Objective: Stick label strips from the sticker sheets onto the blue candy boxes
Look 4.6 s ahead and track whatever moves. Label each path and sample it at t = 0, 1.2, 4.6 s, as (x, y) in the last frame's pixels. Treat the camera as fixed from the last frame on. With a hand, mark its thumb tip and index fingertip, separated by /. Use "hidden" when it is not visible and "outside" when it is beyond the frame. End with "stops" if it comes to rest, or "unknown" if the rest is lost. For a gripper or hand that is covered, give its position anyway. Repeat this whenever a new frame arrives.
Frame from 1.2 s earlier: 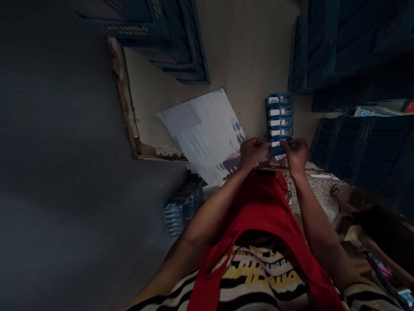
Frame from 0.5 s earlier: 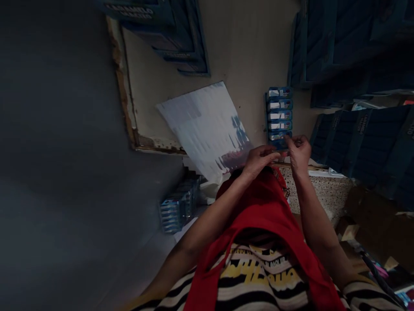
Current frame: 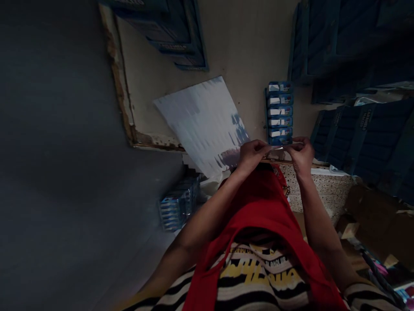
shiny sticker sheet: (204, 124) (204, 124) (243, 143)
holographic label strip: (277, 149) (240, 53) (240, 53)
left hand: (271, 145)/(267, 149) (256, 125)/(254, 126) (231, 116)/(224, 116)
right hand: (284, 143)/(293, 140) (294, 135)/(293, 135) (285, 157)/(282, 147)

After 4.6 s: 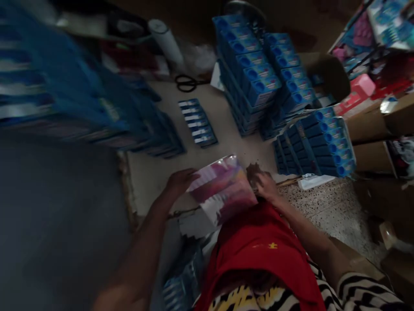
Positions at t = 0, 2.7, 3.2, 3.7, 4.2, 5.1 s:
shiny sticker sheet: (223, 188) (190, 198) (190, 198) (195, 198) (191, 201) (186, 201)
tall stack of blue candy boxes: (314, 145) hidden hidden (229, 159) stops

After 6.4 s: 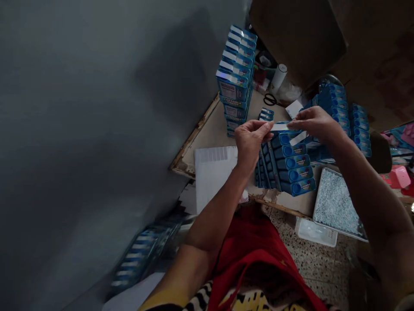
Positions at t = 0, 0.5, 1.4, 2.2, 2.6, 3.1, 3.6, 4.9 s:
shiny sticker sheet: (215, 175) (215, 175) (215, 175) (215, 175) (215, 175) (215, 175) (215, 175) (224, 177)
holographic label strip: (298, 138) (297, 137) hidden (295, 107) (287, 135) (283, 139) stops
left hand: (277, 118)/(270, 124) (277, 120)/(269, 126) (299, 137)/(289, 128) (288, 125)/(278, 130) (281, 134)/(274, 140) (280, 138)/(272, 144) (281, 137)/(273, 143) (225, 157)/(221, 147)
right hand: (285, 126)/(296, 126) (283, 125)/(293, 125) (287, 114)/(294, 115) (286, 90)/(298, 98) (294, 128)/(303, 113) (288, 135)/(295, 121) (289, 136)/(295, 120) (240, 201)/(240, 201)

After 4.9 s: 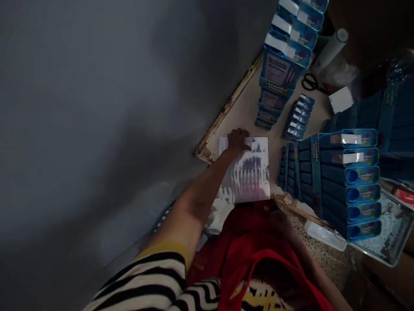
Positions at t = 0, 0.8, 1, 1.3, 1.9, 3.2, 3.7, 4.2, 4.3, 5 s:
shiny sticker sheet: (246, 169) (240, 173) (238, 171) (240, 166) (238, 169) stops
holographic label strip: hidden hidden hidden (249, 162) (259, 203) (347, 173) (355, 177) stops
holographic label strip: hidden hidden hidden hidden (267, 231) (368, 192) outside (388, 210) (378, 209) (355, 198)
left hand: (251, 148)/(248, 137) (243, 144)/(244, 145) (243, 144)/(244, 144) (245, 135)/(244, 133) (258, 192)/(253, 191) (337, 171)/(309, 162) outside/(393, 211) (393, 212)/(354, 213) (382, 209)/(349, 213) (361, 200)/(330, 199)
right hand: (263, 204)/(263, 203) (250, 154)/(248, 146) (251, 158)/(250, 156) (253, 163)/(254, 164) (266, 209)/(270, 211) (357, 169)/(380, 171) outside (405, 205)/outside (387, 205)/(410, 184) (360, 191)/(394, 184)

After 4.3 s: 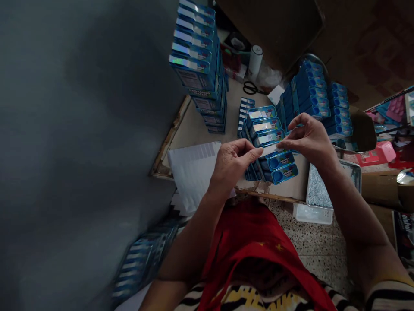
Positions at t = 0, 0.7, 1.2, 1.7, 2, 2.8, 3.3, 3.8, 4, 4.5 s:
left hand: (268, 147)/(255, 160) (267, 150)/(255, 160) (231, 148)/(224, 152) (211, 151)/(211, 151) (208, 152)/(211, 149) (204, 151)/(208, 150) (205, 151)/(210, 151) (204, 150)/(208, 149) (205, 143)/(209, 142) (197, 168)/(206, 163)
right hand: (273, 145)/(289, 130) (270, 146)/(290, 136) (296, 138)/(296, 138) (224, 178)/(222, 180) (219, 153)/(213, 148) (213, 162)/(212, 161) (213, 158)/(212, 158) (210, 160)/(212, 162) (209, 161)/(210, 164) (208, 173)/(215, 176)

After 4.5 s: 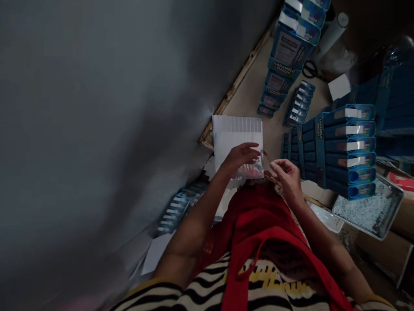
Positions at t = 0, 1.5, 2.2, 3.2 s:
holographic label strip: (267, 157) (355, 179) stops
holographic label strip: hidden hidden (381, 197) (364, 200)
left hand: (259, 153)/(259, 148) (354, 177)/(338, 179) (336, 170)/(316, 169) (360, 205)/(343, 208)
right hand: (271, 163)/(272, 166) (360, 171)/(360, 176) (381, 163)/(387, 174) (380, 192)/(377, 180)

